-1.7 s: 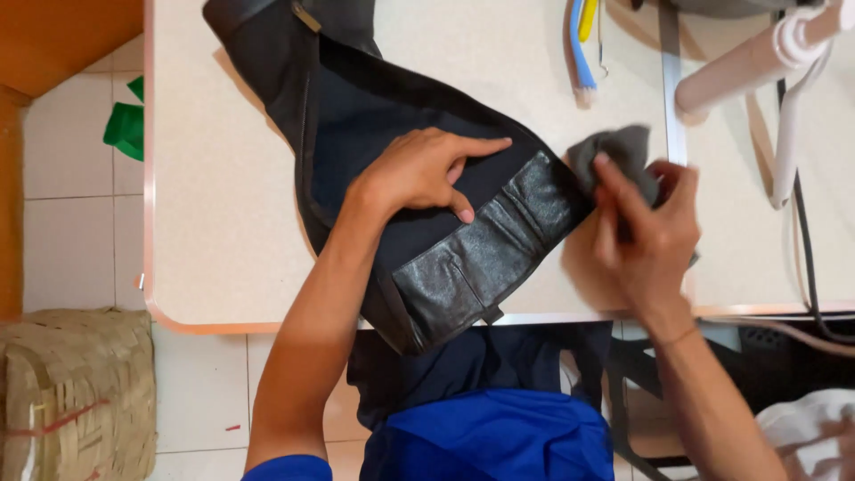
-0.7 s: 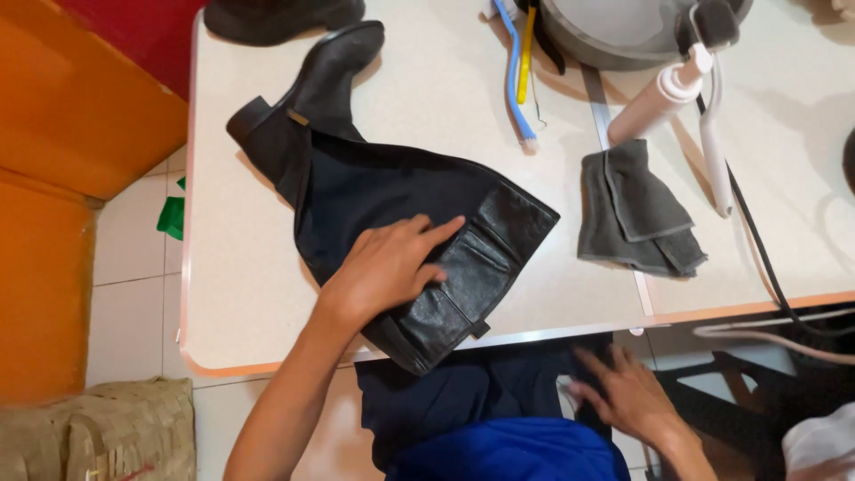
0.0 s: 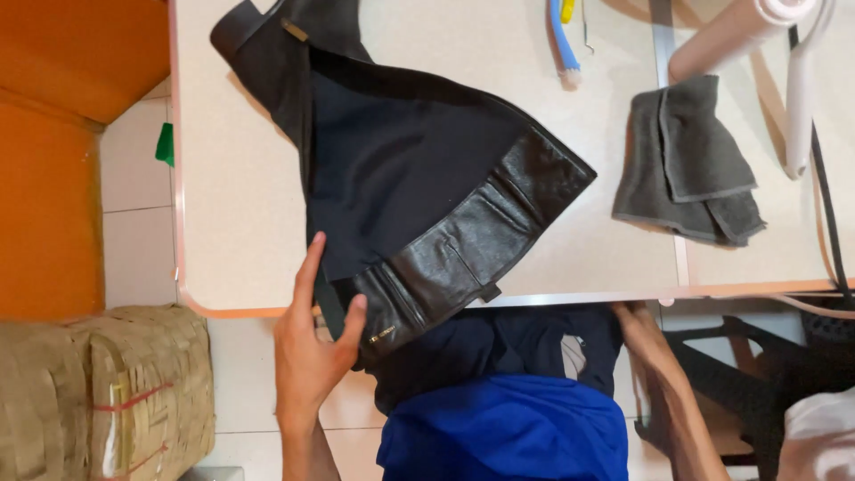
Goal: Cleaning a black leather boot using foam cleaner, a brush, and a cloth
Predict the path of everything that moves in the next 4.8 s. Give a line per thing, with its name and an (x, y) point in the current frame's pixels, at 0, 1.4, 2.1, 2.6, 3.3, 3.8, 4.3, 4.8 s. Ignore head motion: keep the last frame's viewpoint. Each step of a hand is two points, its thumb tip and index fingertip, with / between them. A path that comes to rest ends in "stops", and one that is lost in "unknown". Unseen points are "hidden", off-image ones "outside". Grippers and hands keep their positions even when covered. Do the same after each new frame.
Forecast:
black leather boot, unzipped: (401, 160) (398, 146) (405, 141) (407, 139) (417, 128) stops
white foam cleaner pump bottle: (737, 33) (531, 246) (514, 245) (521, 243) outside (714, 17) stops
white-handled scrub brush: (800, 80) (800, 80) (800, 80) (800, 80) (800, 80) (800, 80) (653, 169) (545, 234)
left hand: (356, 299)/(320, 238) (403, 298)/(376, 251) (435, 294)/(447, 256) (434, 296)/(449, 252) (429, 266)/(436, 208) (441, 275)/(447, 191) (444, 286)/(449, 187) (448, 295)/(456, 179)
right hand: (613, 295)/(616, 282) (513, 265)/(491, 224) (518, 268)/(488, 238) (532, 266)/(510, 230) outside outside outside (585, 258)/(544, 221)

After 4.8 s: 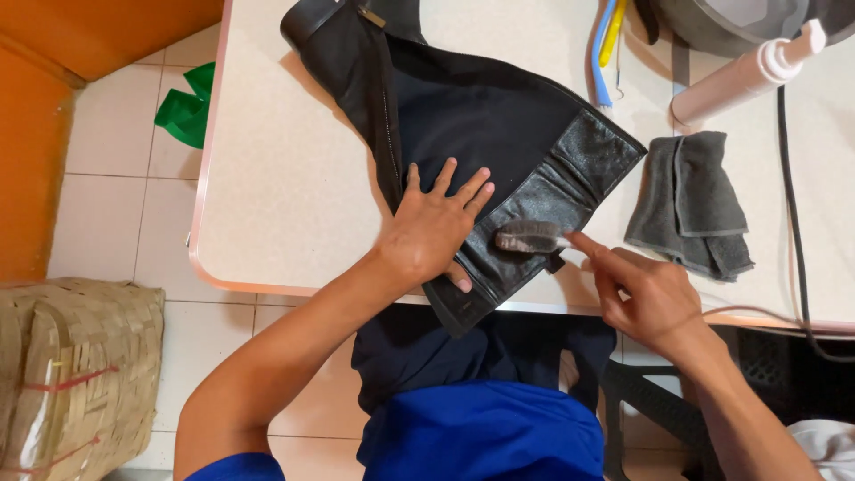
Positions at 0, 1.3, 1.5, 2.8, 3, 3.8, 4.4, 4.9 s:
white-handled scrub brush: (574, 243) (576, 272) (584, 270) (569, 241) (596, 222) (627, 257) (596, 217) (611, 229)
left hand: (466, 293)/(490, 184) (459, 302)/(488, 183) (459, 303)/(488, 183) (454, 310)/(491, 190) (457, 304)/(493, 188) (458, 302)/(486, 183) (444, 285)/(484, 187) (444, 285)/(488, 186)
right hand: (606, 271)/(574, 231) (596, 280)/(559, 254) (599, 276)/(556, 250) (567, 256)/(530, 229) (608, 230)/(562, 200) (639, 265)/(603, 231) (596, 223)/(554, 200) (631, 240)/(577, 210)

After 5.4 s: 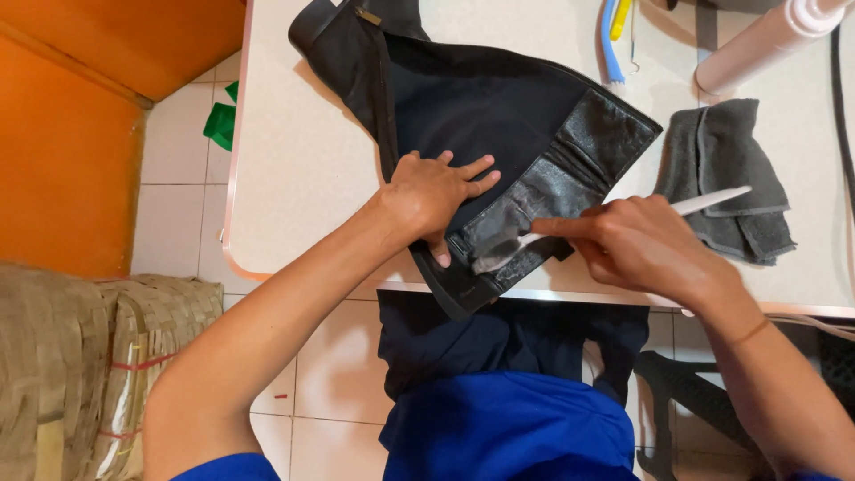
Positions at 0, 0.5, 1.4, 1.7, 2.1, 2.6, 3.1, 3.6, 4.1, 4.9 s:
black leather boot, unzipped: (470, 120) (473, 122) (469, 124) (470, 118) (463, 120) (459, 124) (463, 126) (458, 132) stops
white-handled scrub brush: (588, 227) (567, 214) (643, 244) (636, 229) (601, 213) (612, 209) outside outside outside outside
left hand: (437, 273)/(498, 178) (435, 272)/(499, 173) (442, 268)/(499, 173) (465, 248)/(495, 169) (430, 142)/(424, 109) (371, 40)/(380, 28) (331, 22)/outside (267, 52)/(247, 35) (267, 53)/(253, 37) (272, 54)/(263, 40)
right hand: (587, 236)/(541, 233) (567, 223)/(510, 204) (657, 263)/(594, 226) (638, 231)/(598, 202) (601, 225)/(563, 183) (614, 214)/(572, 178) outside outside outside outside

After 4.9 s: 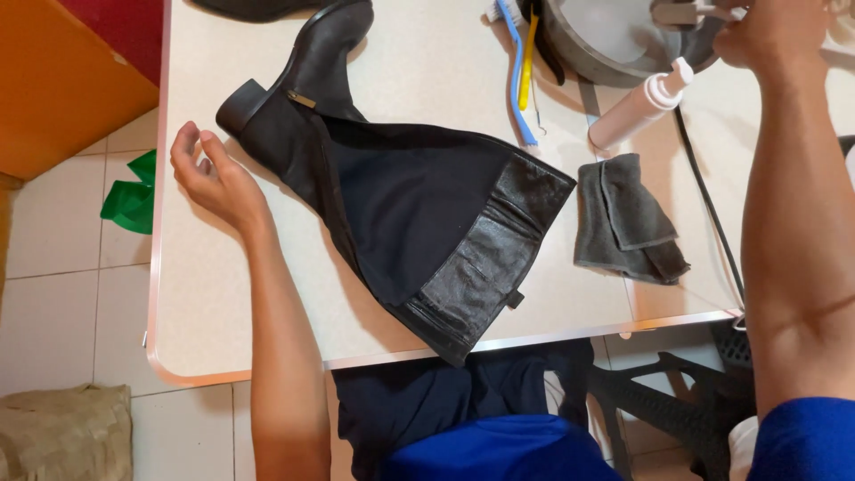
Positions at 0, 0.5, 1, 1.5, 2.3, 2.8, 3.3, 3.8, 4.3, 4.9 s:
white-handled scrub brush: (728, 19) (705, 16) (736, 4) (771, 12) outside outside outside outside (633, 105) (528, 261)
left hand: (202, 138)/(190, 124) (206, 133)/(195, 121) (206, 130)/(197, 117) (204, 132)/(196, 118) (203, 131)/(199, 119) (205, 129)/(202, 117) (204, 129)/(202, 117) (206, 127)/(205, 119) (220, 122)/(211, 108) (279, 121)/(243, 98)
right hand: (736, 36)/(730, 19) (705, 20)/(708, 14) (770, 19)/outside (794, 13)/outside (725, 17)/outside unknown

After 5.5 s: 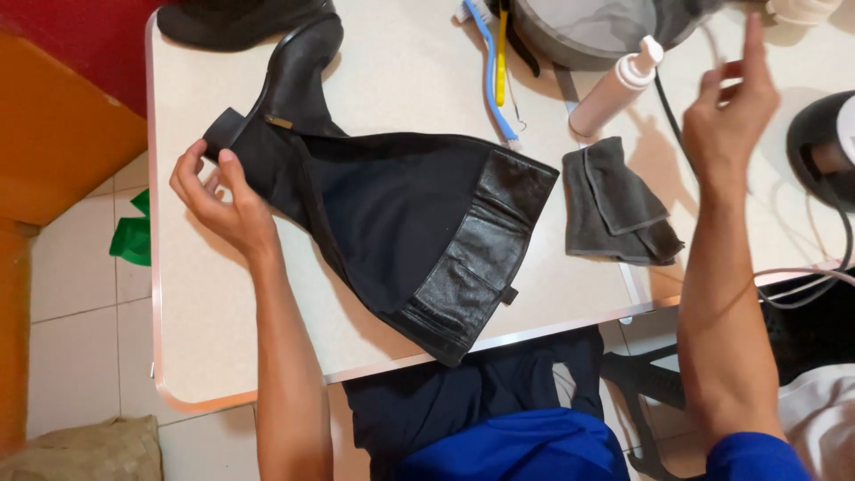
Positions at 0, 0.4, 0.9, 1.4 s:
dark gray cloth: (616, 206) (616, 206) (607, 181) (464, 294)
white-handled scrub brush: (715, 56) (654, 101) stops
left hand: (221, 154)/(201, 141) (209, 161)/(188, 152) (306, 155)/(286, 131) (402, 229)/(439, 199)
right hand: (715, 73)/(753, 14) (675, 94)/(719, 46) (627, 213)/(604, 190) (489, 313)/(441, 277)

